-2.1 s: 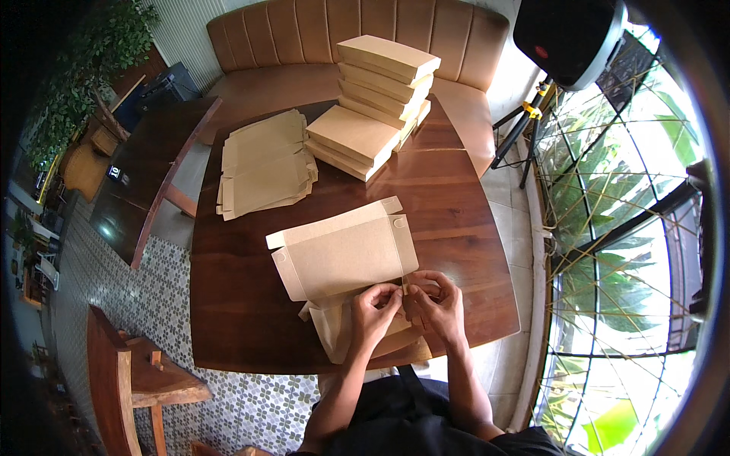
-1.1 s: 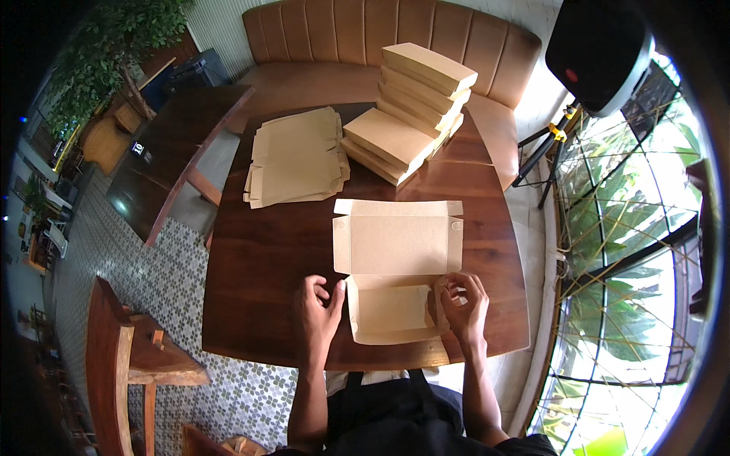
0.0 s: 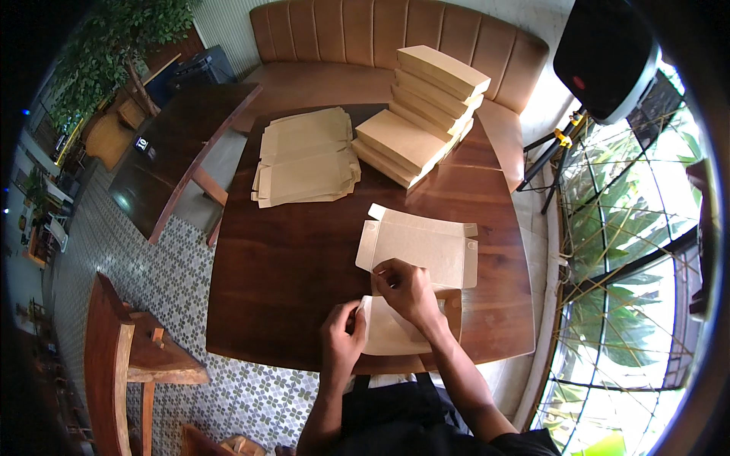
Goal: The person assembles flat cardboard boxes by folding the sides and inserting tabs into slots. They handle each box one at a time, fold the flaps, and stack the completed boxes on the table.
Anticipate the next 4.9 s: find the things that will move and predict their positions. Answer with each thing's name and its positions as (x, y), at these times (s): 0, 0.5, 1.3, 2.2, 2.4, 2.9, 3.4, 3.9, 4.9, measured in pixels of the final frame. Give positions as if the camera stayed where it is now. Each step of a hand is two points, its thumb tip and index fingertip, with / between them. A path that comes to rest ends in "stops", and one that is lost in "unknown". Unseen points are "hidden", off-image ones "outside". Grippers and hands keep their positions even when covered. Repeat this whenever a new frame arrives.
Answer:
brown cardboard box: (431, 285) (418, 291) (410, 293) (407, 294) (406, 296) (392, 292) (390, 284) (417, 295) (368, 293)
left hand: (363, 311)/(359, 303) (361, 308)/(361, 307) (357, 307)/(358, 310) (352, 310)/(356, 317) (360, 314)/(357, 316) (346, 306)/(340, 306) (336, 278)/(330, 272) (429, 244)/(415, 218) (432, 280)/(425, 271)
right hand: (379, 278)/(377, 272) (376, 306)/(377, 293) (367, 311)/(373, 301) (364, 314)/(369, 308) (367, 316)/(368, 309) (460, 275)/(469, 261) (448, 271)/(451, 265) (446, 279)/(451, 268) (443, 281)/(440, 277)

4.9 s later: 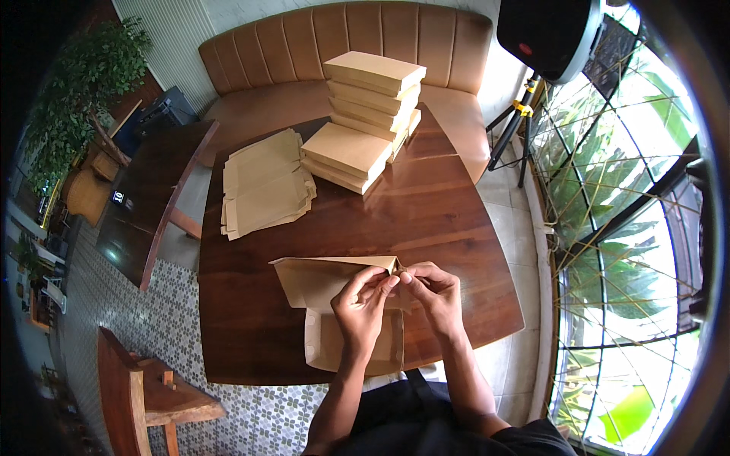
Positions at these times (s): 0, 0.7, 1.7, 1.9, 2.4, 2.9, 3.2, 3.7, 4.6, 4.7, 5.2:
brown cardboard box: (333, 302) (327, 303) (326, 308) (325, 306) (327, 306) (319, 301) (368, 310) (341, 296) (371, 298) (374, 299) (419, 292)
left hand: (393, 279)/(384, 271) (391, 283)/(386, 277) (390, 286)/(387, 277) (390, 285)/(386, 278) (392, 285)/(387, 277) (381, 284)/(375, 273) (376, 281)/(376, 270) (391, 293)/(388, 269) (336, 286)/(333, 274) (311, 275)/(301, 263) (339, 290)/(333, 282)
right hand: (404, 278)/(401, 274) (403, 280)/(399, 275) (400, 282)/(400, 277) (399, 281)/(400, 277) (399, 281)/(404, 278) (389, 293)/(389, 280) (390, 288)/(392, 279) (397, 284)/(399, 276) (422, 270)/(429, 251) (428, 267)/(431, 250) (360, 311)/(360, 278)

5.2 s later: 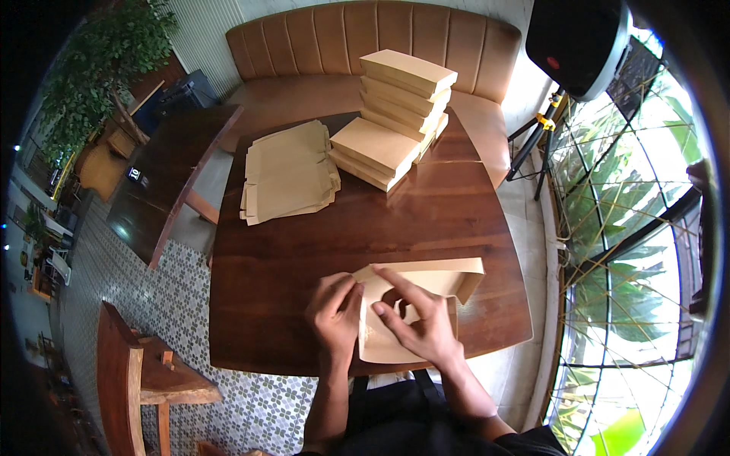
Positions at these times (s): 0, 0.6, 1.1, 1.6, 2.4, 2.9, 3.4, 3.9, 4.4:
brown cardboard box: (439, 292) (443, 284) (440, 290) (439, 292) (439, 293) (435, 281) (433, 287) (439, 269) (438, 264)
left hand: (359, 284)/(354, 275) (375, 291)/(374, 288) (380, 287)/(379, 285) (382, 286)/(378, 285) (382, 288)/(377, 287) (382, 289)/(375, 290) (377, 291)/(369, 291) (383, 293)/(377, 285) (379, 293)/(376, 285)
right hand: (381, 306)/(384, 273) (391, 294)/(405, 281) (390, 295)/(394, 283) (391, 294)/(393, 281) (392, 293)/(393, 281) (390, 293)/(391, 280) (390, 298)/(386, 282) (396, 289)/(392, 280) (396, 284)/(389, 281)

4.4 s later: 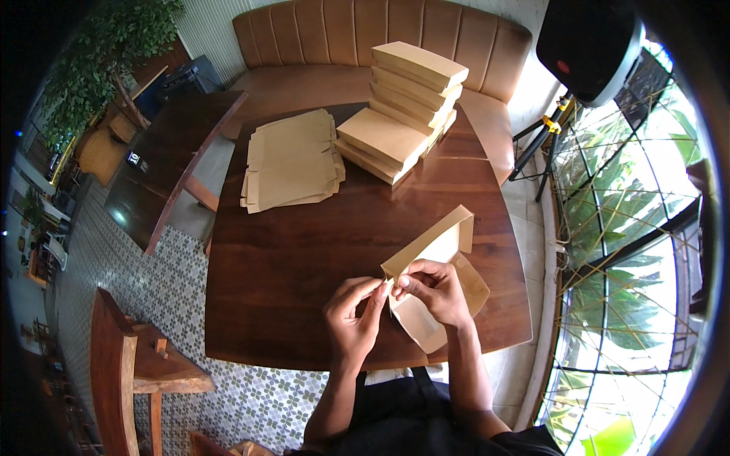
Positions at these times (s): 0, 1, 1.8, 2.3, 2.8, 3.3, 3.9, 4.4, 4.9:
brown cardboard box: (445, 261) (431, 278) (419, 264) (400, 306) (404, 338) (406, 338) (403, 335) (393, 318) (385, 303)
left hand: (383, 288)/(380, 279) (371, 273)/(360, 266) (350, 268)/(342, 259) (368, 262)/(369, 245) (399, 278)/(402, 261) (404, 281)/(406, 265) (396, 274)/(394, 267) (363, 254)/(356, 261) (339, 251)/(336, 249)
right hand: (401, 279)/(393, 276) (375, 272)/(376, 266) (387, 272)/(379, 263) (398, 262)/(386, 235) (421, 277)/(416, 261) (422, 278)/(418, 265) (410, 274)/(406, 259) (429, 270)/(424, 246) (430, 271)/(439, 243)

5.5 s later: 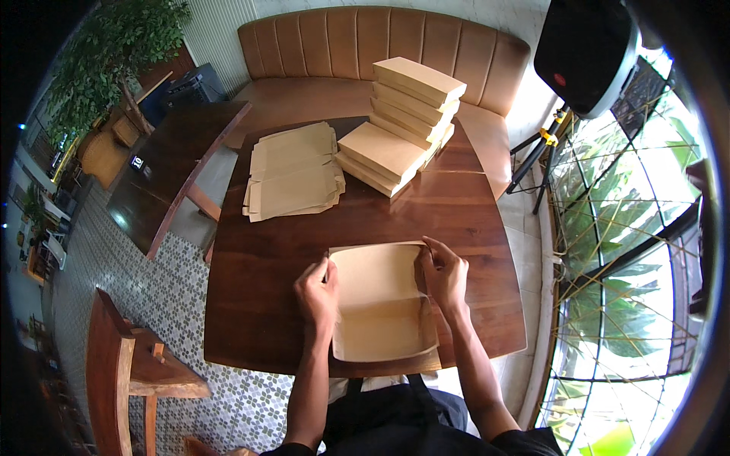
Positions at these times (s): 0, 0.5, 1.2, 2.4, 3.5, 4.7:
brown cardboard box: (381, 302) (380, 277) (390, 298) (390, 286) (389, 274) (383, 257)
left hand: (328, 259)/(326, 259) (331, 296)/(325, 284) (339, 305)/(331, 289) (352, 302)/(332, 287) (354, 303)/(346, 291) (340, 280)/(336, 286)
right hand: (423, 250)/(427, 234) (420, 262)/(426, 237) (428, 292)/(425, 270) (435, 290)/(435, 289) (426, 287)/(431, 283) (428, 267)/(427, 267)

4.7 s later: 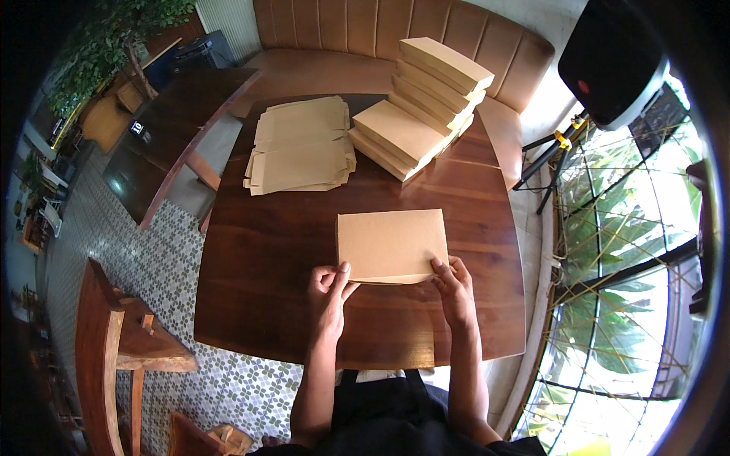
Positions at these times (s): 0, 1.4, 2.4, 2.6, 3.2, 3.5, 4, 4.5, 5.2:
brown cardboard box: (391, 245) (399, 284) (401, 294) (399, 295) (392, 291) (396, 278) (372, 288) (419, 163) (412, 116)
left hand: (344, 266)/(339, 271) (388, 281)/(375, 262) (389, 281)/(384, 266) (386, 279)/(383, 265) (378, 280)/(363, 261) (370, 275)/(345, 255) (335, 268)/(330, 259) (350, 240)/(332, 224) (348, 232)/(346, 225)
right hand: (437, 261)/(435, 260) (405, 290)/(406, 250) (407, 278)/(410, 248) (405, 278)/(411, 247) (396, 281)/(398, 250) (392, 290)/(387, 259) (396, 294)/(400, 278) (464, 181)/(455, 178) (453, 196)/(453, 197)

